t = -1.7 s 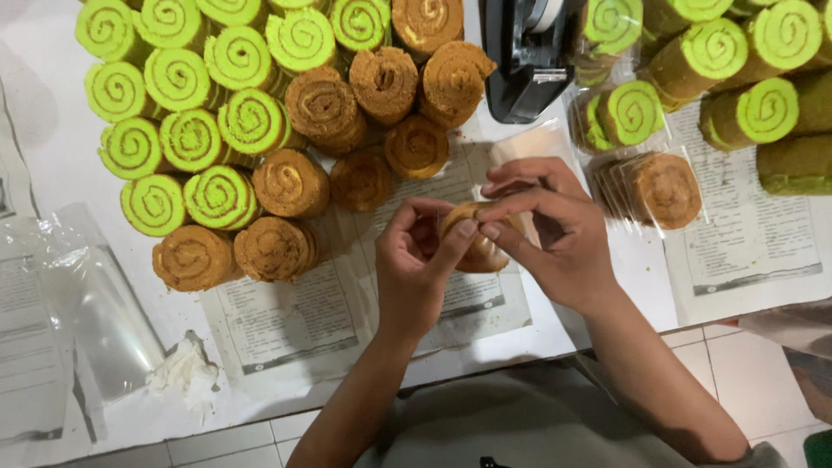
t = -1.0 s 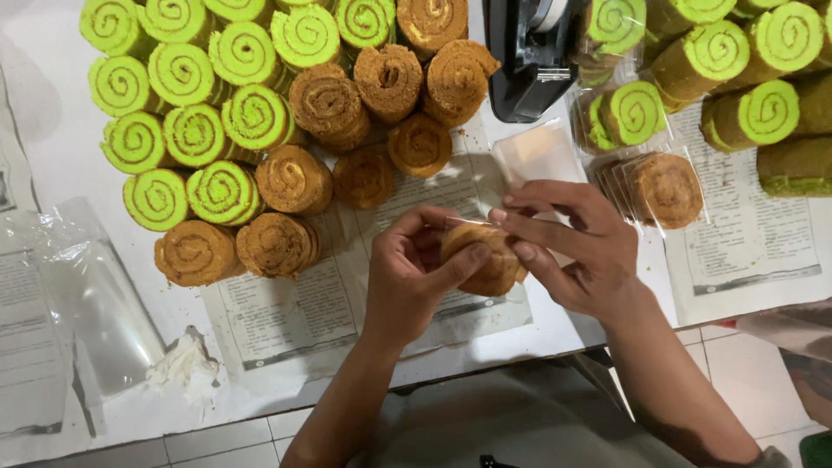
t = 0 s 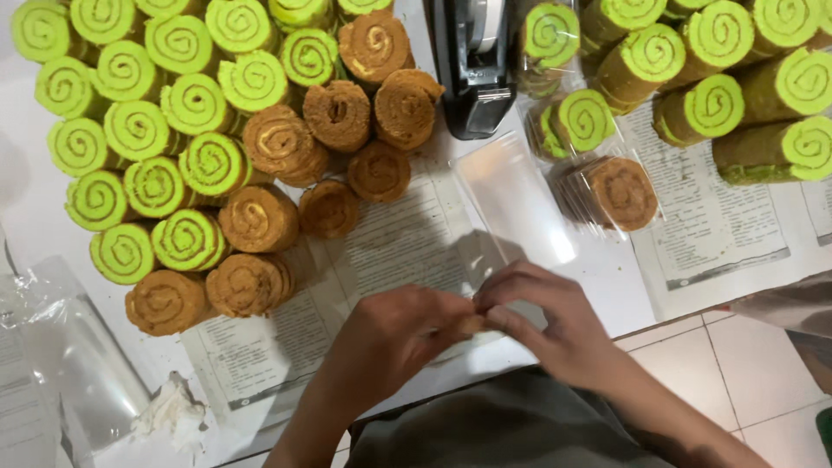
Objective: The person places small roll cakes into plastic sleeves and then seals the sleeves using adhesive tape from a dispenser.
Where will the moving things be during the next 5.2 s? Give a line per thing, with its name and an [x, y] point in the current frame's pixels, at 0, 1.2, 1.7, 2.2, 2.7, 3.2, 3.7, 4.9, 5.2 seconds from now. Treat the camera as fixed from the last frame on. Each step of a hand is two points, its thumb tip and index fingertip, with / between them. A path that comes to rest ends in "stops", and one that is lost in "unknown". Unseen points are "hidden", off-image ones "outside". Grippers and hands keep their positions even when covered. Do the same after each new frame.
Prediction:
brown roll cake slice in clear sleeve: [471, 322] outside outside outside outside outside hidden hidden hidden
clear plastic sleeve: hidden hidden hidden hidden hidden [475, 250] [400, 321] [347, 323] [321, 329]
left hand: [469, 333]/[468, 311] [454, 270]/[432, 296] [451, 252]/[433, 268] [447, 256]/[432, 271] [457, 256]/[442, 267] [462, 290]/[467, 246] [367, 285]/[403, 264] [316, 318]/[352, 281] [300, 336]/[337, 301]
right hand: [483, 321]/[480, 312] outside outside outside [515, 261]/[501, 216] [477, 299]/[464, 264] [397, 380]/[374, 311] [357, 289]/[364, 253] [309, 262]/[317, 218]

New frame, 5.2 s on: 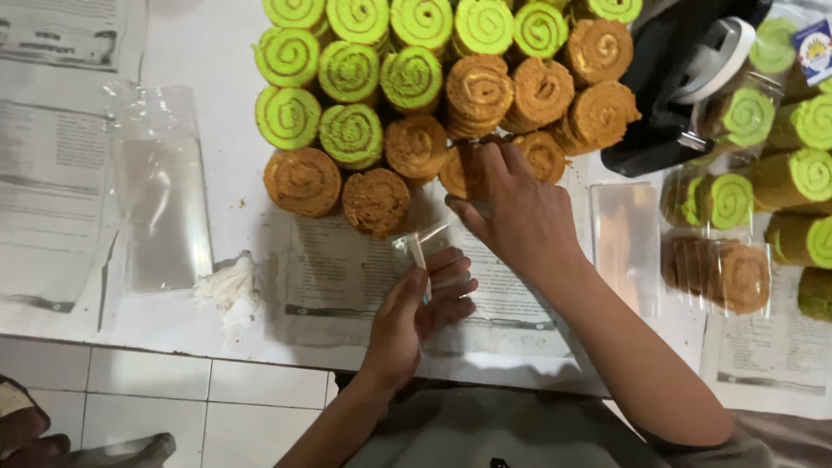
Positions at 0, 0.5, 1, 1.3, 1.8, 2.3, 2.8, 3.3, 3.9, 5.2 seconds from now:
brown roll cake slice: [464, 170] [460, 185] [462, 201] [546, 214] [540, 258] [538, 254] [554, 209] [550, 222] [549, 220] [559, 217]
clear plastic sleeve: [434, 269] [424, 290] [430, 293] [458, 289] [547, 251] [548, 243] [568, 192] [564, 209] [565, 210] [573, 198]
left hand: [420, 267]/[453, 252] [410, 275]/[445, 258] [415, 283]/[447, 267] [439, 262]/[474, 250] [535, 222]/[551, 212] [548, 255]/[555, 211] [570, 210]/[581, 168] [562, 227]/[567, 183] [565, 225]/[567, 178] [581, 240]/[590, 175]
right hand: [453, 205]/[486, 169] [446, 207]/[459, 147] [466, 233]/[466, 164] [534, 253]/[552, 178] [536, 309]/[574, 213] [546, 293]/[556, 212] [560, 254]/[597, 177] [556, 268]/[591, 190] [557, 293]/[588, 204] [591, 236]/[621, 172]

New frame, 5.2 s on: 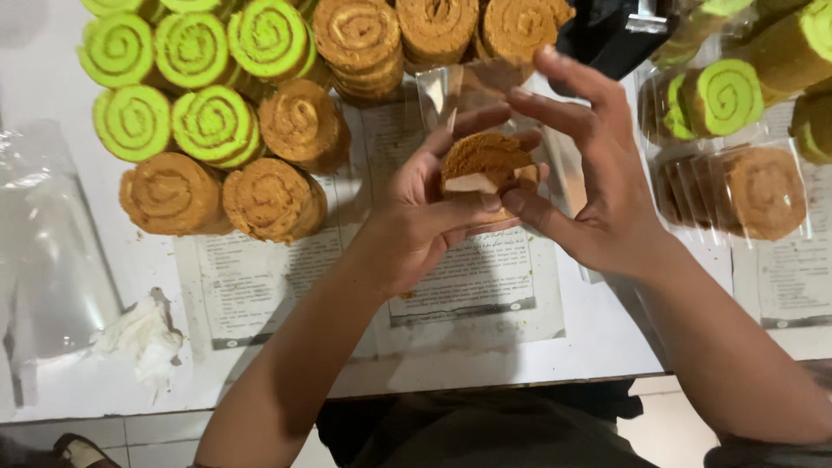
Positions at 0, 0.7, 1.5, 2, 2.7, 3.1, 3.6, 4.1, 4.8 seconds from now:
brown roll cake slice: [489, 175] [497, 187] [493, 189] [492, 190] [502, 195] [508, 199] [522, 230] [529, 235] [474, 190]
clear plastic sleeve: [478, 146] [489, 146] [487, 147] [488, 149] [500, 167] [509, 158] [524, 181] [537, 168] [470, 146]
left hand: [498, 198]/[504, 111] [505, 198]/[510, 113] [505, 189]/[510, 112] [508, 191]/[517, 121] [514, 196]/[513, 140] [523, 207]/[512, 102] [534, 239]/[543, 132] [542, 244]/[553, 133] [498, 202]/[487, 71]
right hand: [512, 190]/[523, 93] [514, 204]/[489, 142] [513, 183]/[492, 147] [520, 183]/[495, 147] [550, 138]/[571, 119] [572, 111]/[602, 66] [648, 88]/[564, 87] [611, 103]/[582, 85] [602, 120]/[581, 131]

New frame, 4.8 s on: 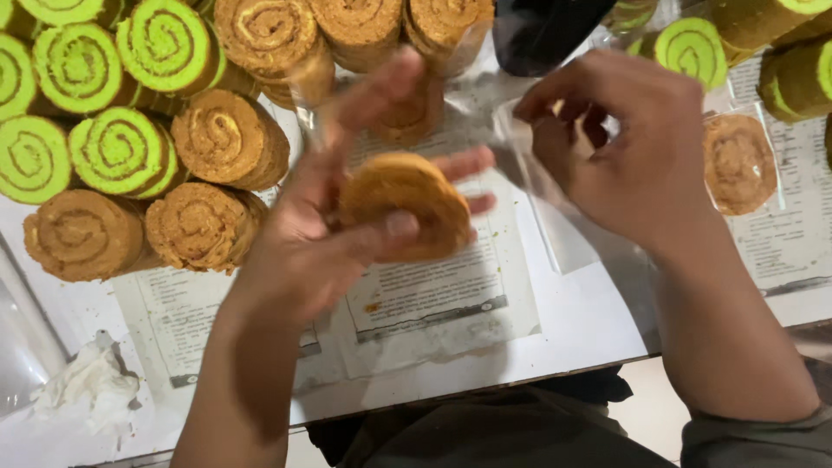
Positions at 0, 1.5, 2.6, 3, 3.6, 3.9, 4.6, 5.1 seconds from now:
brown roll cake slice: [404, 208] [429, 193] [447, 209] [438, 206] [435, 192] [433, 190] [437, 183] [472, 173]
clear plastic sleeve: [394, 159] [410, 158] [446, 200] [438, 203] [431, 191] [433, 190] [437, 183] [473, 171]
left hand: [429, 222]/[405, 68] [442, 202]/[418, 89] [457, 217]/[443, 101] [447, 210]/[434, 94] [451, 212]/[423, 79] [445, 203]/[415, 79] [436, 229]/[399, 86] [449, 202]/[447, 169]
right hand: [550, 106]/[529, 121] [512, 279]/[517, 182] [473, 159]/[462, 147] [458, 185]/[454, 177] [450, 182]/[447, 174] [451, 177]/[457, 146] [453, 173]/[470, 168] [475, 155]/[504, 127]

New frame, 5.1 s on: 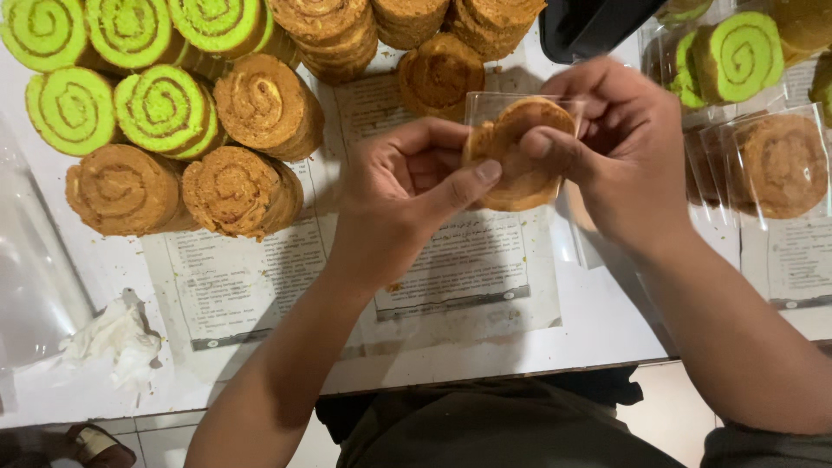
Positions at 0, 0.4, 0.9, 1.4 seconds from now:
brown roll cake slice: [519, 153] [509, 145] [495, 135] [487, 133]
clear plastic sleeve: [520, 151] [508, 144] [493, 135] [487, 133]
left hand: [495, 180]/[492, 148] [490, 169]/[480, 146] [481, 160]/[468, 136] [476, 161]/[458, 140]
right hand: [524, 135]/[553, 109] [576, 133]/[577, 118] [528, 123]/[562, 116] [518, 129]/[553, 123]

